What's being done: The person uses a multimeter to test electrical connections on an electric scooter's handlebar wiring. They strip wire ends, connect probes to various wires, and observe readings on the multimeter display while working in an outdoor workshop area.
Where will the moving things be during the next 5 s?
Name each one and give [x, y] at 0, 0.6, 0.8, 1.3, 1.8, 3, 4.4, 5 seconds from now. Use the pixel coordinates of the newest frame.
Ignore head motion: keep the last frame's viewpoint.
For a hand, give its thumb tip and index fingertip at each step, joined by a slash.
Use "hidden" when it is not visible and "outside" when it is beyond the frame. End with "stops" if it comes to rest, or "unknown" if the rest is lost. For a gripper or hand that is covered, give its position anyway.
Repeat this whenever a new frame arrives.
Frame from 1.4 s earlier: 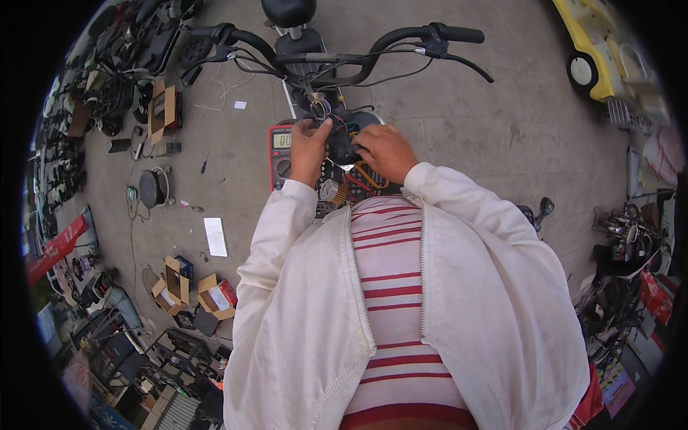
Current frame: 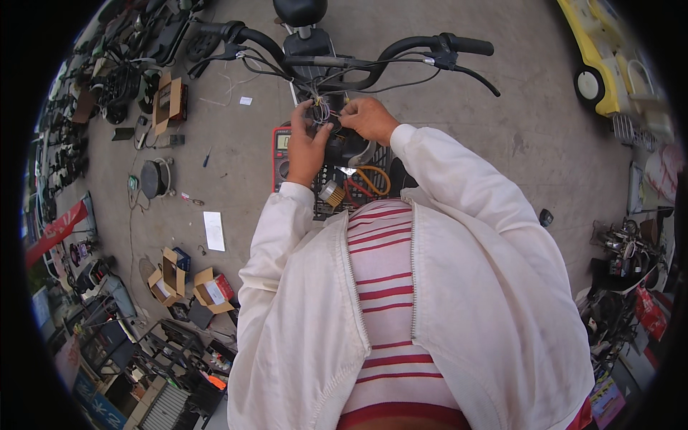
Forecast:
left hand: [329, 125]/[312, 105] [333, 133]/[326, 128] [335, 133]/[333, 124] [339, 125]/[339, 119] [337, 126]/[338, 124] stops

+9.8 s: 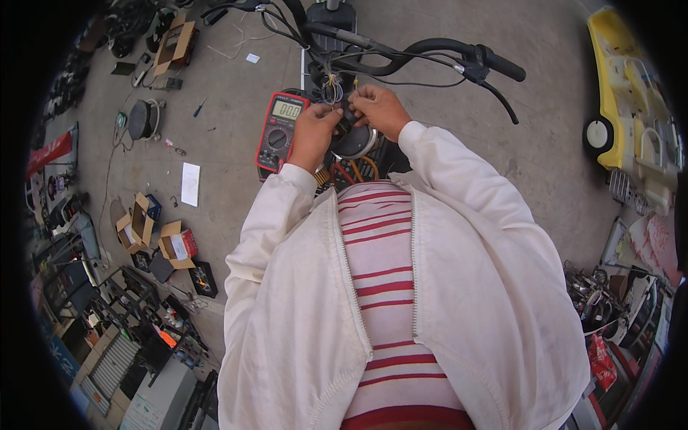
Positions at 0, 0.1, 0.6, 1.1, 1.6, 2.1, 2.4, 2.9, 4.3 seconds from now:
right hand: [350, 102]/[349, 101] [349, 103]/[348, 101] [350, 98]/[351, 99] [346, 104]/[350, 98] [345, 105]/[346, 101] [346, 104]/[349, 101] [347, 109]/[352, 101] [352, 104]/[356, 100] [362, 93]/[363, 98]

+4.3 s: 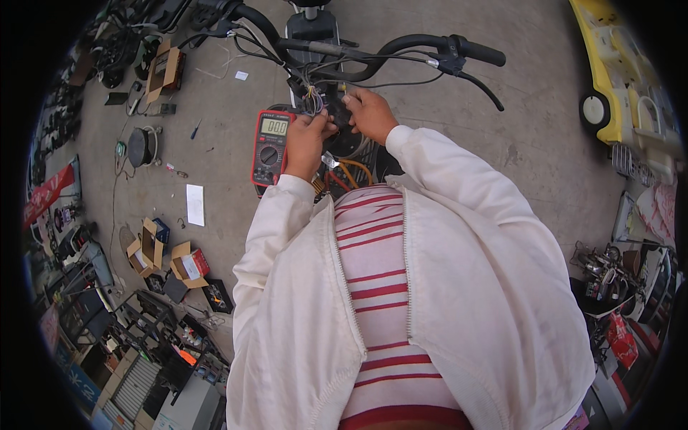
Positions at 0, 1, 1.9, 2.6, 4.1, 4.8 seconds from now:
right hand: [345, 101]/[346, 106] [330, 112]/[332, 111] [342, 106]/[346, 102] [341, 111]/[344, 110] [328, 115]/[330, 112] [332, 115]/[332, 106]

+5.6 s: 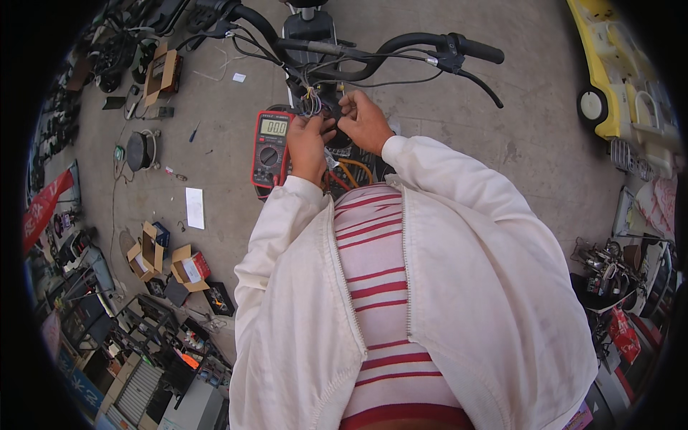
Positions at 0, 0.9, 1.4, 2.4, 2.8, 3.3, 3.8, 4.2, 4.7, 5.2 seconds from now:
black cable with plug connector: hidden hidden hidden [347, 105] [347, 104] [351, 103] [369, 98] [430, 81] hidden hidden
left hand: [318, 113]/[320, 112] [322, 113]/[322, 112] [328, 115]/[323, 111] [333, 112]/[329, 113] [329, 109]/[329, 116] [329, 110]/[331, 115] [326, 112]/[326, 113] stops
right hand: [337, 119]/[344, 105] [330, 115]/[335, 108] [327, 112]/[332, 110] [349, 104]/[352, 106] [348, 102]/[351, 104] [353, 102]/[354, 104] [378, 96]/[376, 104] [444, 82]/[439, 89] [480, 47]/[480, 43] [475, 55]/[477, 46]

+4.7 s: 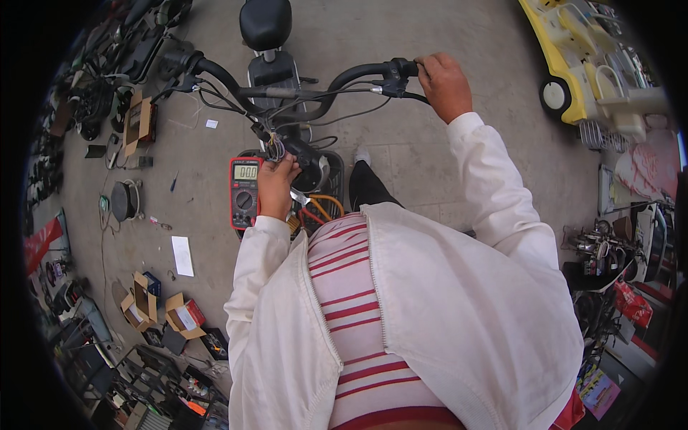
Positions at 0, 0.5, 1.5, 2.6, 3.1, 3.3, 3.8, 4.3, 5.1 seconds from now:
right hand: [422, 67]/[422, 63] [417, 76]/[419, 66] [296, 153]/[299, 151] [295, 152]/[301, 154] [297, 149]/[298, 148] [293, 150]/[296, 151] [294, 140]/[296, 140] [298, 152]/[295, 147] [300, 162]/[305, 158]

